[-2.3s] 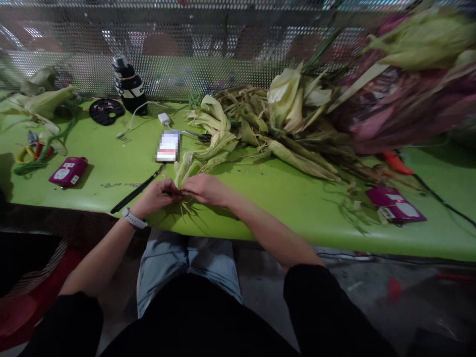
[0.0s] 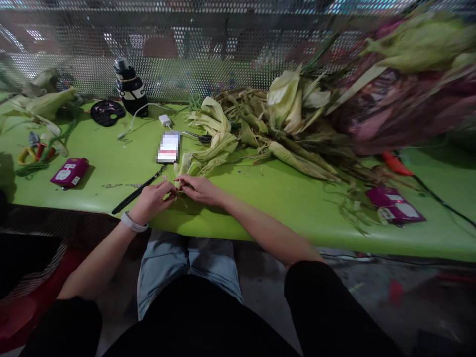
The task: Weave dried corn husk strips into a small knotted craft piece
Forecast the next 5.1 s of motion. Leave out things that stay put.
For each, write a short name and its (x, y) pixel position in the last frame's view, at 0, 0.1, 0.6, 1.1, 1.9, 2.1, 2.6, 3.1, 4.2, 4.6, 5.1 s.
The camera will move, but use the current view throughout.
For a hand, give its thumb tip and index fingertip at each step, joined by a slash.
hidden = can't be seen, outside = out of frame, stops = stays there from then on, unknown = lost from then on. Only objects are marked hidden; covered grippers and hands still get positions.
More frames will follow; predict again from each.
left hand: (174, 195)/(174, 196) (172, 192)/(174, 193) (174, 193)/(176, 189) (174, 192)/(175, 189) (172, 194)/(175, 191) (172, 195)/(178, 192) (172, 193)/(171, 193) (174, 200)/(171, 204) (182, 187)/(180, 189) (185, 191)/(182, 186) (183, 195)/(183, 194)
right hand: (183, 189)/(173, 182) (182, 188)/(173, 183) (181, 189)/(179, 191) (181, 189)/(177, 190) (190, 190)/(194, 191) (191, 192)/(195, 192) (190, 187)/(192, 188) (188, 187)/(190, 187) (188, 184)/(190, 186) (187, 187)/(189, 188) (185, 187)/(178, 184)

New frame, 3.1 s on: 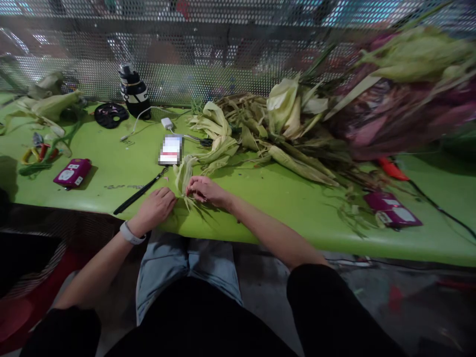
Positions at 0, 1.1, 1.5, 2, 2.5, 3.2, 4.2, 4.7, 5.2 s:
left hand: (176, 201)/(173, 205) (184, 189)/(181, 190) (187, 192)/(183, 188) (184, 197)/(185, 196) (184, 198)/(184, 197) (181, 193)/(177, 188) (175, 196)/(176, 193) (178, 191)/(183, 186) (177, 191)/(185, 181)
right hand: (190, 189)/(192, 188) (190, 186)/(192, 188) (188, 188)/(191, 189) (187, 188)/(180, 186) (186, 191)/(181, 193) (188, 198)/(186, 199) (186, 194)/(180, 186) (181, 190)/(176, 188) (186, 185)/(186, 187)

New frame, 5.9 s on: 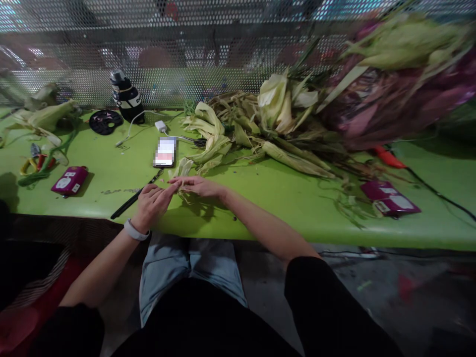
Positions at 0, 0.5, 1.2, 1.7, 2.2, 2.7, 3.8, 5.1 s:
knotted pale green corn husk bundle: (181, 179) (179, 179) (179, 179) (179, 180) (179, 180) (178, 181) (176, 188) (176, 189)
left hand: (171, 194)/(180, 182) (170, 193)/(178, 182) (170, 193)/(179, 182) (170, 194)/(179, 184) (170, 194)/(177, 184) (170, 198)/(177, 187) (172, 202)/(171, 202) (172, 204)/(172, 204)
right hand: (177, 191)/(173, 192) (180, 185)/(180, 187) (177, 191)/(180, 190) (177, 194)/(174, 192) (178, 188)/(177, 189) (179, 198)/(178, 195) (177, 200)/(179, 199) (175, 192)/(184, 192)

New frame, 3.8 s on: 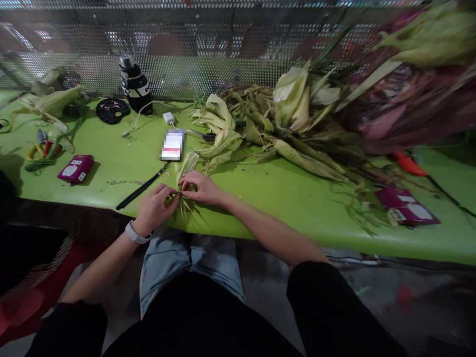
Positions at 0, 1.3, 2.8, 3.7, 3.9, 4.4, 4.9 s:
knotted pale green corn husk bundle: (182, 181) (182, 183) (180, 174) (190, 169) (193, 167) stops
left hand: (177, 196)/(176, 196) (177, 198)/(177, 198) (183, 185)/(182, 191) (192, 160)/(190, 158) (192, 156)/(190, 162) (189, 161)/(187, 159) (188, 163)/(185, 161)
right hand: (183, 194)/(184, 193) (181, 186)/(190, 187) (190, 172)/(191, 170) (191, 161)/(194, 157) (197, 159)/(200, 154) (195, 169)/(196, 155) (190, 173)/(195, 168)

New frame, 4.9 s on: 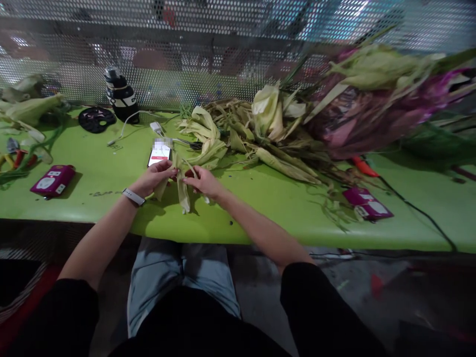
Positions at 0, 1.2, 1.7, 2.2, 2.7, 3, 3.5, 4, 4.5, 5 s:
knotted pale green corn husk bundle: (181, 175) (180, 174) (180, 167) (174, 171) (184, 166) (190, 176) (186, 166) (185, 177) (184, 169) (181, 170)
left hand: (178, 173)/(175, 170) (179, 180)/(177, 171) (171, 178)/(174, 170) (170, 160)/(171, 165) (173, 162)/(181, 171) (149, 148)/(167, 151) (188, 163)/(189, 167) (184, 164)/(182, 170) (180, 159)/(181, 162) (183, 165)/(179, 171)
right hand: (180, 182)/(185, 177) (182, 181)/(186, 174) (193, 169)/(194, 163) (180, 188)/(180, 175) (212, 168)/(200, 158) (215, 174)/(202, 168) (206, 144)/(195, 155) (180, 183)/(180, 172) (184, 175)/(187, 165) (183, 171)/(186, 168)

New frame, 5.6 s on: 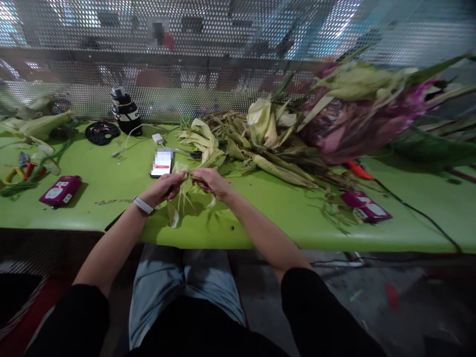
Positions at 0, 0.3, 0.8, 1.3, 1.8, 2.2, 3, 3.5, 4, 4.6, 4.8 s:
left hand: (186, 174)/(176, 188) (188, 177)/(181, 190) (183, 173)/(180, 181) (178, 167)/(181, 176) (178, 167)/(181, 172) (178, 166)/(178, 175) (178, 169)/(180, 170) (186, 175)/(182, 178) (185, 177)/(183, 175) stops
right hand: (190, 172)/(194, 182) (188, 173)/(194, 178) (187, 178)/(185, 182) (186, 177)/(187, 180) (182, 178)/(188, 182) (182, 187)/(185, 184) (174, 196)/(182, 192) (177, 194)/(180, 197) (186, 178)/(190, 180) (188, 177)/(191, 174) (188, 174)/(192, 173)

